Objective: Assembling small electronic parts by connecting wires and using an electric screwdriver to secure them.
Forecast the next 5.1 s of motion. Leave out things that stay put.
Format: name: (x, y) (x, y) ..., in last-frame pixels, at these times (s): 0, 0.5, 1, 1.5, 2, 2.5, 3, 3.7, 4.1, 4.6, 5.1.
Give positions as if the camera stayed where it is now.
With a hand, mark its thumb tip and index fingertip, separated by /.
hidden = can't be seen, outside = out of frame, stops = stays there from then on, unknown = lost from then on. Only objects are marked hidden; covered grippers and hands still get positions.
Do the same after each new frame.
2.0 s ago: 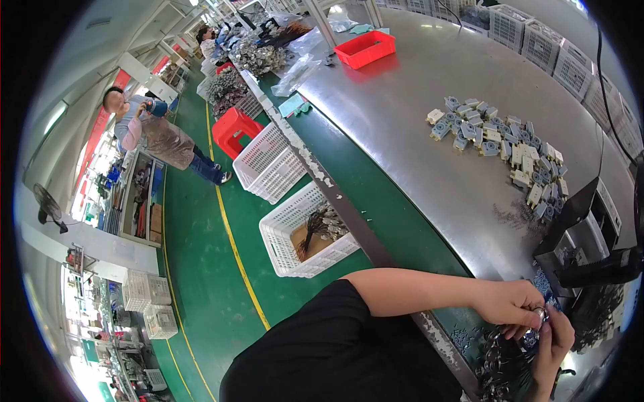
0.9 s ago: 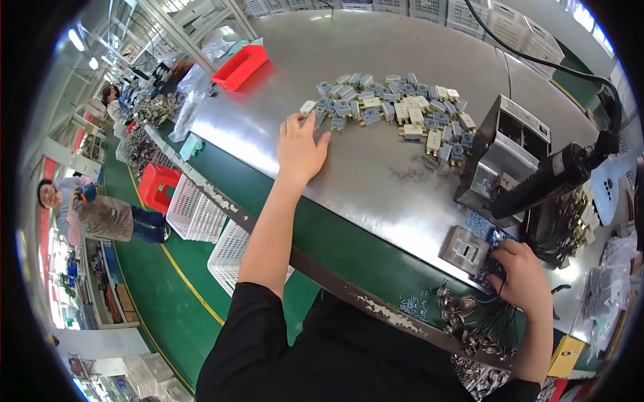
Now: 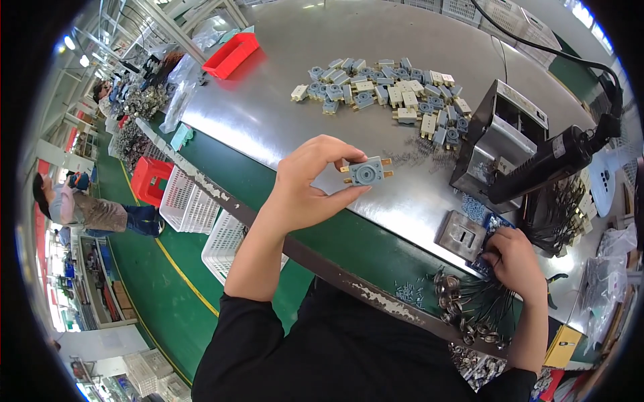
grey and cream thermostat housing: (366, 172) (385, 215) (368, 198) (460, 240) (465, 238) (465, 238) (465, 238) (460, 236) (466, 232) (460, 238) (459, 240)
metal disc with black wire: hidden hidden hidden (502, 290) (493, 296) (457, 281) (493, 258) (489, 228) (469, 226) (464, 237) (463, 240)
small coil spring: hidden hidden hidden hidden hidden (429, 165) (463, 217) hidden hidden hidden hidden
left hand: (363, 184)/(362, 155) (385, 220)/(395, 204) (364, 212)/(369, 190) (459, 252)/(466, 235) (453, 236)/(465, 226) (429, 178)/(424, 169) (456, 218)/(466, 213) (457, 246)/(463, 229) (466, 237)/(479, 216) (459, 250)/(468, 229) (458, 251)/(468, 234)
right hand: (490, 259)/(494, 251) (493, 261)/(497, 252) (487, 255)/(490, 247) (512, 249)/(514, 234) (500, 268)/(494, 258) (490, 280)/(485, 277) (506, 272)/(495, 273) (500, 248)/(493, 244) (487, 241)/(482, 234) (482, 245)/(482, 238) (485, 250)/(481, 240)

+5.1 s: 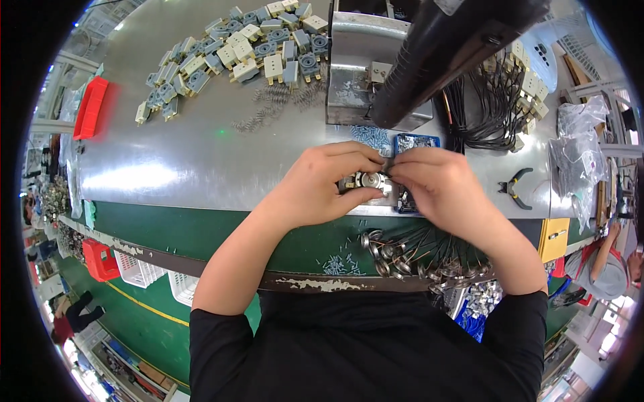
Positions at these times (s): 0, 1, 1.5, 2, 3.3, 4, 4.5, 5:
grey and cream thermostat housing: (366, 182) (377, 170) (361, 176) (370, 181) hidden (371, 180) stops
black electric screwdriver: (448, 50) (448, 50) (448, 50) (448, 50) (498, 15) (511, 31) (507, 31) (501, 24)
metal disc with black wire: (372, 180) (384, 168) (370, 174) (375, 178) hidden (375, 179) stops
left hand: (372, 195)/(376, 170) (388, 193)/(383, 166) (374, 191)/(366, 164) (379, 194)/(387, 171) unknown
right hand: (408, 180)/(396, 171) (410, 172)/(403, 164) (393, 169)/(391, 137) (426, 164)/(451, 130) (578, 24)/outside (614, 109)/outside (573, 27)/outside (594, 69)/outside

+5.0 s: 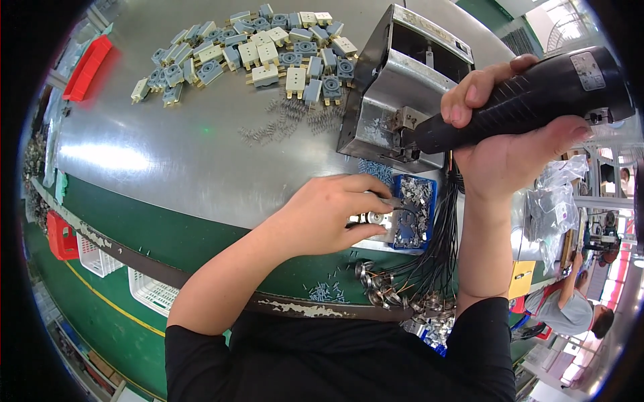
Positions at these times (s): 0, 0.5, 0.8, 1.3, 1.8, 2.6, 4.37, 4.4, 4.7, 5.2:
black electric screwdriver: (523, 100) (525, 174) (512, 196) (505, 203) (504, 215) (529, 95) (522, 90) (522, 89) (521, 92) (526, 100)
right hand: (594, 167)/(507, 46) (595, 266)/(524, 76) (581, 293)/(501, 98) (558, 298)/(487, 143) (539, 307)/(473, 152) (600, 135)/(509, 38) (595, 122)/(500, 32) (594, 120)/(500, 33) (595, 130)/(497, 31) (594, 156)/(493, 46)

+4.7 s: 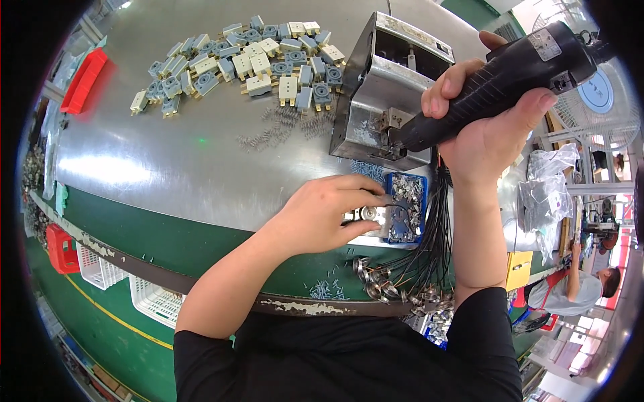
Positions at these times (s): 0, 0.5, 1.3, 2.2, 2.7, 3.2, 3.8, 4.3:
grey and cream thermostat housing: (366, 213) (367, 213) (365, 211) (368, 212) (365, 212) (364, 211) (368, 229) (367, 236)
black electric screwdriver: (500, 84) (505, 92) (516, 126) (476, 152) (477, 171) (473, 177) (464, 109) (432, 93)
metal disc with black wire: (369, 212) (370, 211) (368, 210) (370, 211) (367, 210) (370, 218) (373, 227) (374, 234)
left hand: (371, 227)/(379, 204) (370, 226)/(380, 203) (372, 226)/(381, 201) (376, 227)/(369, 207) (376, 228)/(371, 207) (375, 227)/(374, 206) (370, 239)/(376, 220) (372, 245)/(377, 231)
right hand: (566, 110)/(471, 29) (567, 134)/(468, 43) (587, 177)/(474, 47) (544, 261)/(423, 75) (524, 266)/(414, 116) (518, 274)/(411, 140) (515, 121)/(453, 101) (388, 254)/(392, 215)

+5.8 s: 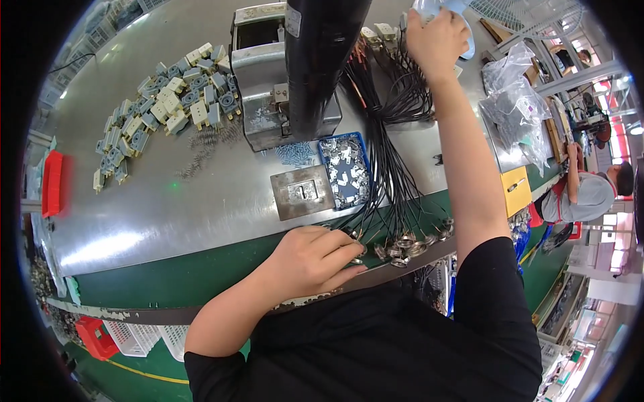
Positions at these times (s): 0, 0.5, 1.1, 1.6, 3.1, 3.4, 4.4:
metal disc with black wire: hidden (350, 251) (311, 223) (336, 242) (285, 226) (282, 229) (323, 227)
left hand: (357, 269)/(359, 250) (351, 251)/(345, 243) (331, 223)/(330, 215) (350, 256)/(354, 239) (262, 236)/(289, 221) (277, 207)/(287, 226) (311, 233)/(336, 203)
right hand: (417, 11)/(441, 13) (393, 191)/(387, 175) (390, 217)/(386, 200) (381, 221)/(383, 211) (329, 209)/(321, 202) (325, 220)/(321, 213) (339, 223)/(350, 212)

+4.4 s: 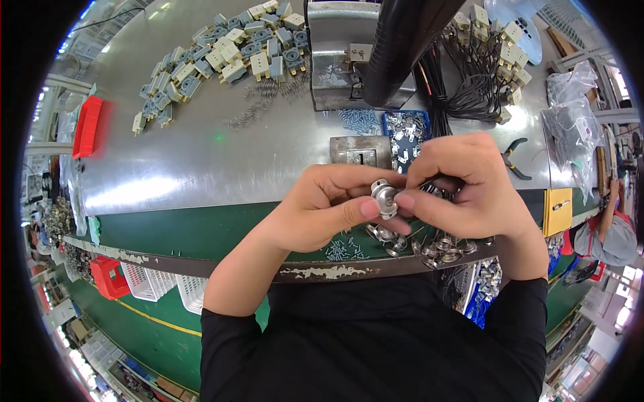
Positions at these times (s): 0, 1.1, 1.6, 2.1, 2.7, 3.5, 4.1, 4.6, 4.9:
grey and cream thermostat housing: (166, 117) (166, 117) (166, 117) (166, 117) (166, 117) (191, 156) (341, 154) (338, 148) (356, 158)
metal disc with black wire: (385, 199) (363, 165) (367, 176) (364, 165) (373, 168) (364, 180) (364, 186) (372, 196) (387, 189)
left hand: (373, 203)/(402, 177) (352, 171)/(356, 162) (376, 193)/(380, 165) (378, 179)/(371, 157) (354, 192)/(348, 150) (199, 158)/(185, 150) (341, 169)/(338, 140) (340, 165)/(336, 136) (357, 173)/(356, 153)
right hand: (403, 198)/(417, 189) (403, 188)/(387, 168) (413, 179)/(387, 155) (407, 198)/(376, 164) (410, 169)/(387, 133) (420, 156)/(417, 149) (409, 162)/(407, 147) (415, 152)/(414, 146) (415, 150)/(422, 143)

